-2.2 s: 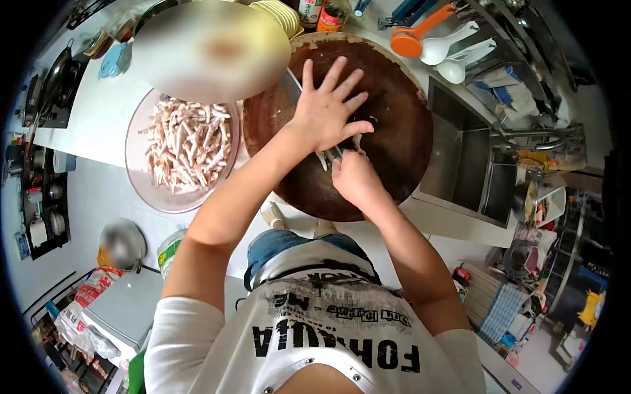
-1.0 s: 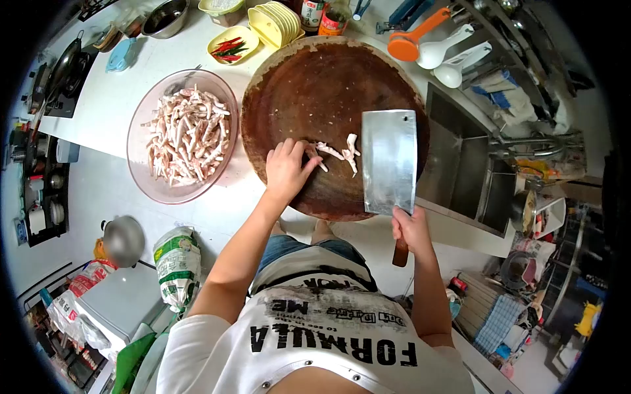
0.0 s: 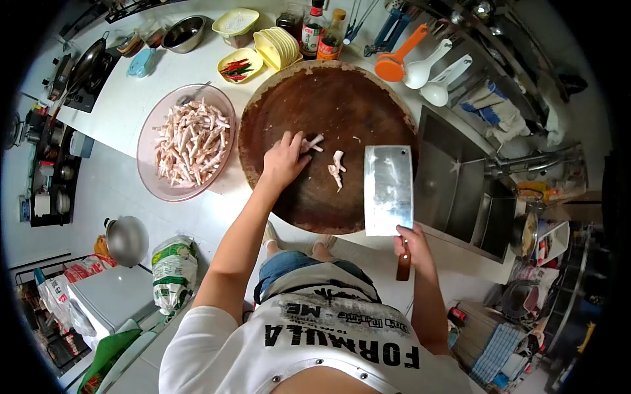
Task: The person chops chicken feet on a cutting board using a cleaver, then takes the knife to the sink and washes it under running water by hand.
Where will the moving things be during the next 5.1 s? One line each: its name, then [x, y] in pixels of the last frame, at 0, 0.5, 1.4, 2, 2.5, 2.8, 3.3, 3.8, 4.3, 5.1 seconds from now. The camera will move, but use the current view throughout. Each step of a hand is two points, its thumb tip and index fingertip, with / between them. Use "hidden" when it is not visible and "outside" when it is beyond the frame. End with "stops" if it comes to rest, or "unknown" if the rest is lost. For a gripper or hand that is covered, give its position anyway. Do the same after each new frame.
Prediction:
steel cleaver with wooden handle: [389, 197] [335, 188] [383, 163] [471, 226] [472, 214] [468, 216] [478, 221] [479, 218] [453, 194] [352, 162]
raw chicken foot: [313, 145] [334, 150] hidden hidden hidden hidden hidden hidden hidden hidden
raw chicken foot: hidden hidden hidden hidden hidden hidden hidden hidden [358, 163] [344, 165]
left hand: [309, 150]/[302, 143] [332, 158]/[325, 152] [342, 175]/[340, 175] [469, 171]/[466, 169] [420, 201]/[427, 190] [446, 175]/[442, 169] [442, 185]/[443, 174] [444, 175]/[439, 175] [358, 160]/[350, 156] [342, 168]/[332, 168]
right hand: [398, 226]/[401, 235] [344, 220]/[346, 230] [372, 198]/[368, 203] [469, 237]/[465, 241] [471, 230]/[469, 240] [467, 233]/[466, 241] [477, 239]/[475, 247] [479, 237]/[475, 245] [445, 231]/[443, 236] [367, 204]/[371, 203]

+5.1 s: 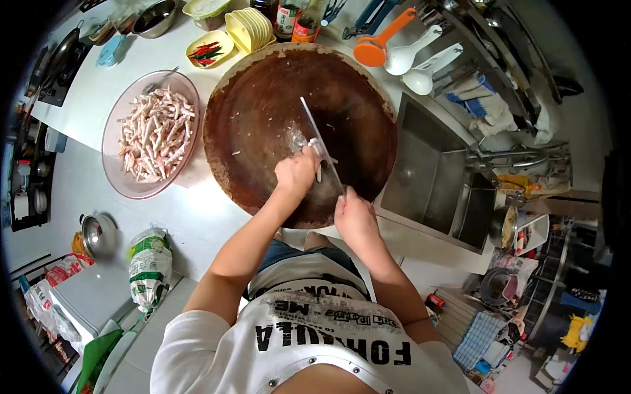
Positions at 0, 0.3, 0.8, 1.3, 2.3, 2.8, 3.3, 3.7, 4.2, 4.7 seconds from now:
steel cleaver with wooden handle: [324, 153] [321, 136] [344, 120] [360, 160] [330, 159] [333, 153] [318, 135] [331, 132] [379, 172] [350, 196]
raw chicken foot: [317, 155] [317, 152] [338, 158] [319, 165] [326, 169] [321, 167] [318, 168] [330, 171] [318, 167] [331, 158]
left hand: [313, 158]/[303, 158] [313, 157]/[303, 159] [330, 159]/[323, 161] [310, 155]/[300, 151] [312, 170]/[307, 168] [310, 169]/[307, 168] [310, 168]/[305, 165] [318, 168]/[312, 168] [291, 162]/[291, 151] [334, 174]/[326, 153]
right hand: [340, 198]/[345, 197] [335, 181]/[340, 184] [354, 176]/[354, 178] [365, 204]/[367, 212] [346, 207]/[348, 211] [354, 195]/[360, 207] [338, 179]/[346, 188] [344, 186]/[348, 194] [383, 214]/[384, 228] [358, 219]/[357, 231]

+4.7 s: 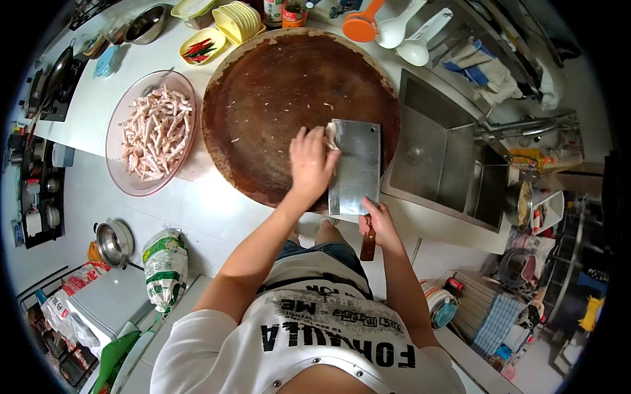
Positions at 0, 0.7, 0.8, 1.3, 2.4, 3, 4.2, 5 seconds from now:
steel cleaver with wooden handle: [355, 174] [214, 120] [250, 115] [439, 179] [416, 140] [420, 145] [428, 140] [453, 167]
round metal sink stopper: hidden hidden hidden hidden [404, 151] [408, 149] [467, 105] [465, 104]
left hand: [335, 152]/[325, 131] [154, 126]/[151, 119] [162, 131]/[159, 126] [358, 144]/[350, 142] [412, 173]/[403, 171] [412, 179]/[404, 178] [416, 181]/[407, 172] [445, 204]/[436, 200]
right hand: [365, 198]/[365, 211] [242, 144]/[247, 156] [276, 141]/[279, 151] [435, 191]/[431, 199] [414, 149]/[412, 147] [417, 148]/[414, 147] [469, 117]/[472, 105] [552, 159]/[549, 158]

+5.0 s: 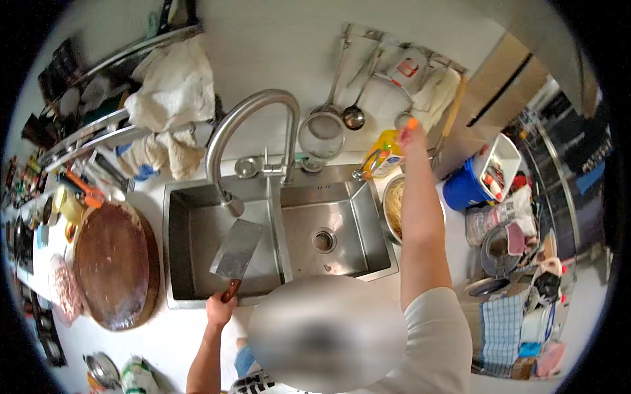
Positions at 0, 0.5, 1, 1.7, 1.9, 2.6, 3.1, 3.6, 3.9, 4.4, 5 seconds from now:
steel cleaver with wooden handle: [237, 252] [231, 257] [229, 254] [219, 260] [222, 262] [220, 256] [224, 255] [214, 254] [231, 254] [230, 253] [223, 238]
left hand: [235, 297]/[230, 295] [235, 304]/[228, 301] [232, 302]/[225, 299] [220, 311]/[214, 303] [221, 309]/[214, 301] [216, 305]/[210, 295] [218, 305]/[210, 294] [216, 300]/[205, 297] [233, 290]/[227, 294] [227, 298]/[220, 297] [224, 284]/[218, 281]
right hand: [415, 122]/[407, 125] [411, 118]/[408, 125] [263, 215]/[259, 218] [236, 278]/[223, 257] [223, 273]/[214, 251] [222, 284]/[207, 264] [216, 276]/[203, 255] [239, 217]/[237, 220] [239, 212]/[248, 205] [215, 239]/[214, 215] [217, 263]/[205, 242]

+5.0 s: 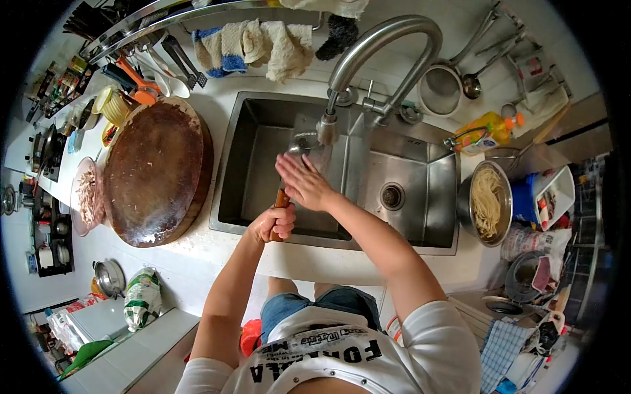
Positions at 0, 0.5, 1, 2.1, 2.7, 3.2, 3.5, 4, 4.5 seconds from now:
steel cleaver with wooden handle: [305, 163] [304, 166] [304, 166] [307, 146] [331, 160] [324, 165] [316, 166] [315, 165] [316, 171]
left hand: [291, 216]/[284, 211] [284, 222]/[277, 219] [289, 210]/[280, 209] [298, 202]/[293, 197] [365, 73]/[375, 71] [359, 96]/[369, 86] [333, 114]/[338, 101] [321, 140]/[315, 124] [327, 136]/[320, 115]
right hand: [287, 190]/[281, 162] [320, 165]/[320, 143] [328, 145]/[324, 146] [298, 171]/[304, 170] [326, 209]/[328, 201] [334, 210]/[336, 206] [331, 197]/[331, 197] [327, 197]/[330, 199] [329, 206]/[334, 204]

